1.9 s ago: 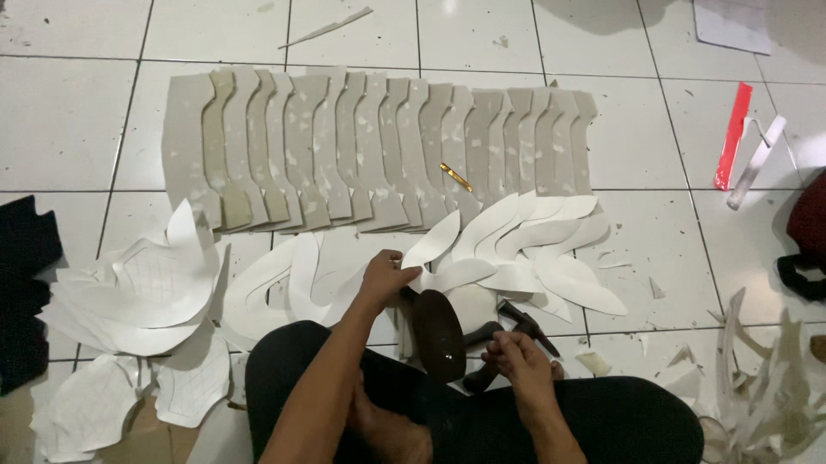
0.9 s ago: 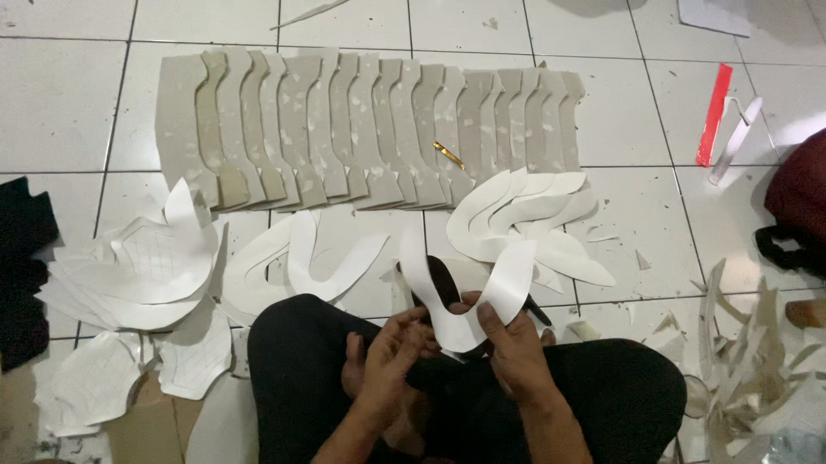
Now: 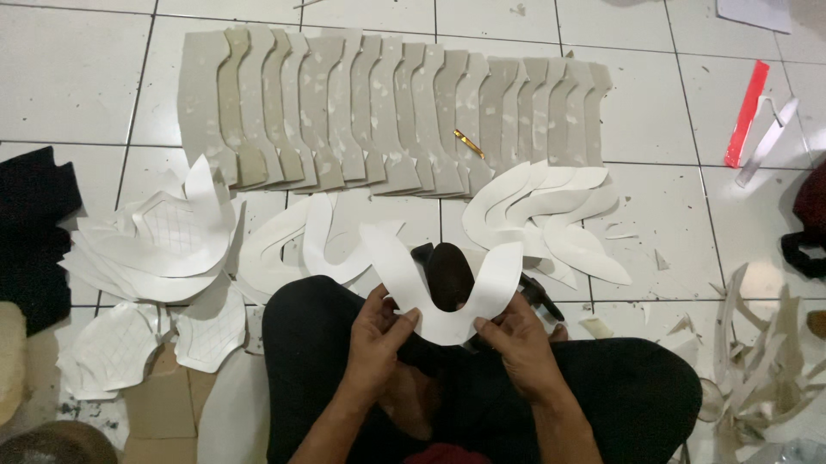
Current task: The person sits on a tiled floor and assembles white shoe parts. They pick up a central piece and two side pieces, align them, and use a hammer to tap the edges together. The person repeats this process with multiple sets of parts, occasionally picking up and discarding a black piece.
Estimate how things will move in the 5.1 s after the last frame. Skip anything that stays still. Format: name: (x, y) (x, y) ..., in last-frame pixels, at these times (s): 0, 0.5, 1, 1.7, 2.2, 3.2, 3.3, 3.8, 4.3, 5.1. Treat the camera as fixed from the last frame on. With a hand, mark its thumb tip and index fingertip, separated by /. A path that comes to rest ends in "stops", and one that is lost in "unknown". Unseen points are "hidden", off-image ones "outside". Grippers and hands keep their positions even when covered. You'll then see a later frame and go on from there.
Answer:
white U-shaped shoe piece: (445, 325) (465, 334) (468, 333) (470, 331) (469, 344) (551, 379) (554, 373) (553, 360) (557, 361) (551, 356)
white quilted centre piece: (114, 345) (114, 345) (108, 344) (93, 335) (251, 290) (452, 299) stops
stack of assembled white shoe uppers: (157, 242) (157, 242) (157, 242) (157, 242) (157, 242) (157, 242) (157, 242) (160, 237) (155, 228) (105, 165)
left hand: (415, 313)/(406, 282) (358, 297)/(356, 280) (130, 348)/(100, 358) (79, 350)/(76, 356) (210, 295)/(181, 284) (320, 246)/(304, 237) (234, 256)/(231, 256) (153, 268)/(174, 280) (155, 253)/(140, 268) (74, 195)/(51, 192)
right hand: (476, 321)/(480, 291) (488, 321)/(493, 291) (485, 319)/(487, 290) (485, 318)/(489, 287) (495, 321)/(492, 290) (566, 338)/(557, 329) (571, 334)/(560, 326) (568, 322)/(564, 317) stops

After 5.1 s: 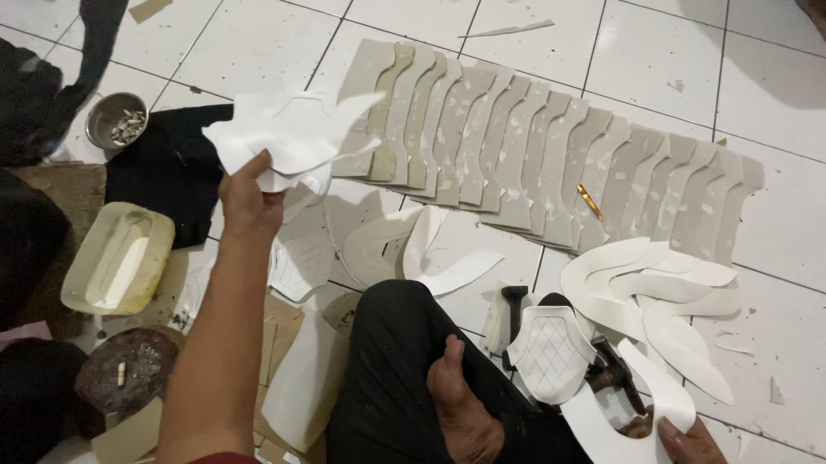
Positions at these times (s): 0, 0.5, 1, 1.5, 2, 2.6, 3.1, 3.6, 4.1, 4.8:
white U-shaped shoe piece: (626, 447) (630, 448) (638, 441) (635, 441) (637, 441) outside outside outside outside (554, 389)
white quilted centre piece: (551, 352) (551, 352) (551, 352) (551, 352) (551, 352) (551, 352) (551, 352) (576, 326) stops
stack of assembled white shoe uppers: (290, 135) (326, 187) stops
small bunch of white quilted pieces: (299, 196) (299, 196) (272, 193) (277, 191) (242, 199) (301, 262) (310, 272) stops
left hand: (271, 155)/(252, 147) (312, 219)/(308, 217) (258, 224)/(246, 209) (279, 217)/(249, 210) (217, 200)/(207, 197) (309, 280)/(293, 271) (486, 349)/(481, 349) (546, 324)/(540, 309) (537, 340)/(529, 355) (540, 373)/(541, 356)
right hand: (661, 420)/(649, 412) (663, 421)/(655, 412) (663, 414)/(655, 408) (664, 412)/(660, 403) (673, 414)/(664, 410) (692, 432)/(683, 416) (709, 454)/(711, 419) outside/(714, 443) (720, 457)/(722, 426) (588, 384)/(585, 369)

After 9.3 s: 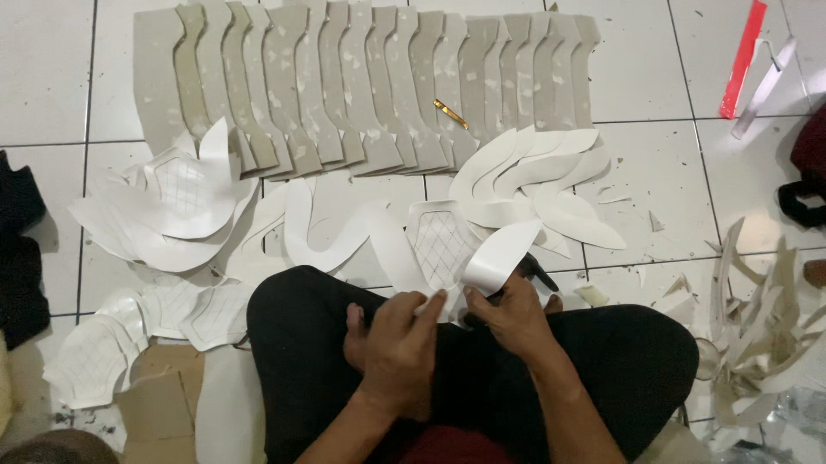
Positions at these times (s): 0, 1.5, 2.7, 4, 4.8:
white U-shaped shoe piece: (449, 303) (464, 283) (470, 281) (420, 298) (418, 298)
left hand: (419, 314)/(428, 293) (443, 316)/(452, 285) (454, 305)/(460, 272) (408, 270)/(397, 266) (404, 271)/(395, 275)
right hand: (467, 291)/(467, 283) (463, 284)/(464, 273) (475, 261)/(481, 257) (435, 309)/(430, 285) (435, 310)/(427, 284)

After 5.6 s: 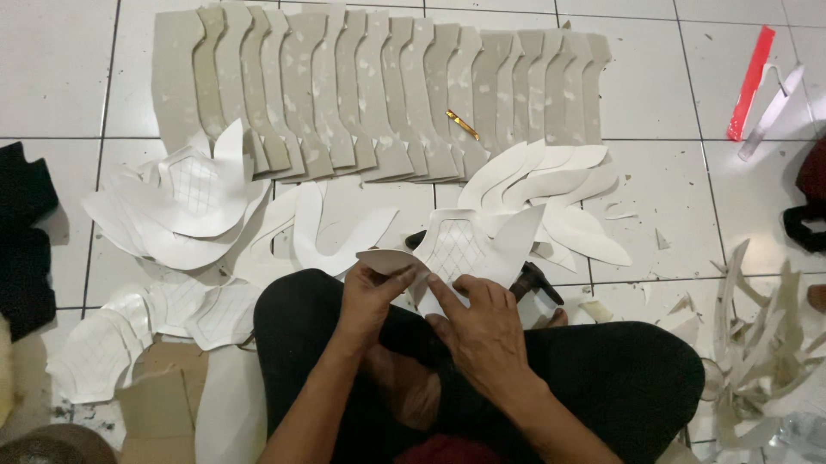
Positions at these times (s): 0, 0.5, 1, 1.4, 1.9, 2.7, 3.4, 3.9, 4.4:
white U-shaped shoe piece: (426, 303) (425, 303) (431, 303) (440, 314) (439, 316) (426, 324) (455, 303) (458, 308) (460, 328)
white quilted centre piece: (460, 251) (458, 250) (457, 249) (440, 253) (439, 256) (423, 261) (454, 242) (465, 246) (472, 255)
hammer: (530, 281) (530, 281) (530, 281) (519, 291) (539, 267) (489, 266) (523, 307) (488, 300) (490, 290)
left hand: (414, 269)/(406, 261) (414, 257)/(405, 247) (417, 260)/(407, 253) (415, 263)/(403, 253) (413, 270)/(402, 259) (396, 285)/(386, 265) (420, 261)/(414, 268) (423, 268)/(414, 291) (432, 281)/(433, 262)
right hand: (434, 317)/(432, 278) (432, 317)/(432, 278) (431, 312)/(435, 271) (527, 282)/(542, 289) (526, 278)/(551, 274) (489, 296)/(496, 260) (501, 333)/(518, 293) (482, 331)/(493, 286) (482, 309)/(498, 271)

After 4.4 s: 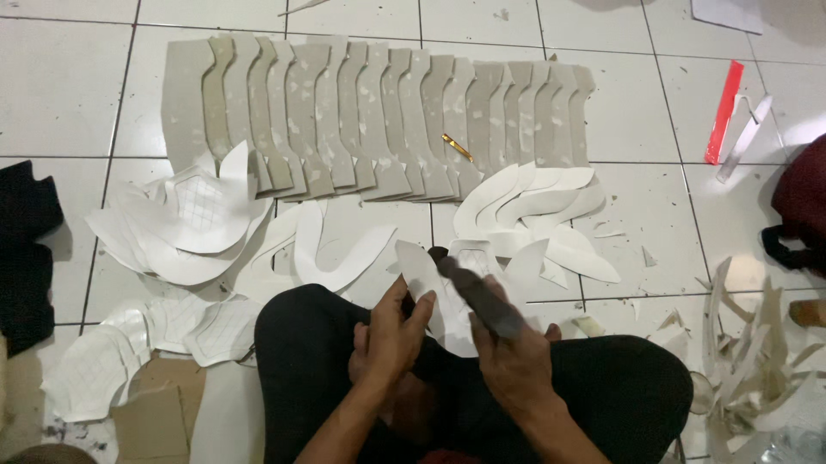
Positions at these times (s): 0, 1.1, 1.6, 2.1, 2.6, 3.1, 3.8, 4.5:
white U-shaped shoe piece: (457, 342) (385, 332) (208, 247) stops
white quilted centre piece: (467, 271) (390, 272) (192, 206) stops
hammer: (485, 302) (566, 288) (553, 286) (541, 301) (526, 292) (518, 291) (507, 298) (493, 314)
white U-shaped shoe piece: (328, 278) (328, 278) (328, 278) (328, 278) (311, 279) (322, 276) (320, 272) (511, 369)
left hand: (430, 294)/(431, 276) (337, 276)/(328, 272) (163, 247)/(113, 251) (283, 302)/(268, 287) (300, 270)/(289, 265) (296, 266)/(296, 266) (318, 275)/(320, 255) (217, 331)/(193, 322)
right hand: (478, 321)/(493, 284) (552, 290)/(550, 292) (541, 287)/(539, 295) (532, 291)/(538, 300) (524, 286)/(516, 294) (511, 295)/(516, 295) (520, 294)/(506, 296) (533, 325)/(533, 312)

